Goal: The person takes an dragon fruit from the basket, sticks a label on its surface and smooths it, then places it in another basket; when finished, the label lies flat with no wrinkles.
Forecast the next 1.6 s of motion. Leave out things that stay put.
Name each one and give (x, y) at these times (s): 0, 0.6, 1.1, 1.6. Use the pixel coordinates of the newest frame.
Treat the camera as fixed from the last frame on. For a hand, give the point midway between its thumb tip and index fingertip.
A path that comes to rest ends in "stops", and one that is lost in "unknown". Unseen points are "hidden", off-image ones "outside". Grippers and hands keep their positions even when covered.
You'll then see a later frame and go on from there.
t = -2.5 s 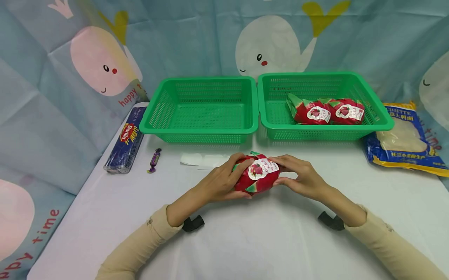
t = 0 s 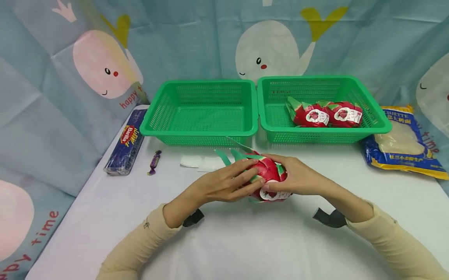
red dragon fruit with white label: (268, 177) (293, 94) (282, 109) (279, 111)
left hand: (254, 184) (202, 130) (177, 134) (173, 133)
right hand: (257, 173) (293, 91) (283, 105) (283, 104)

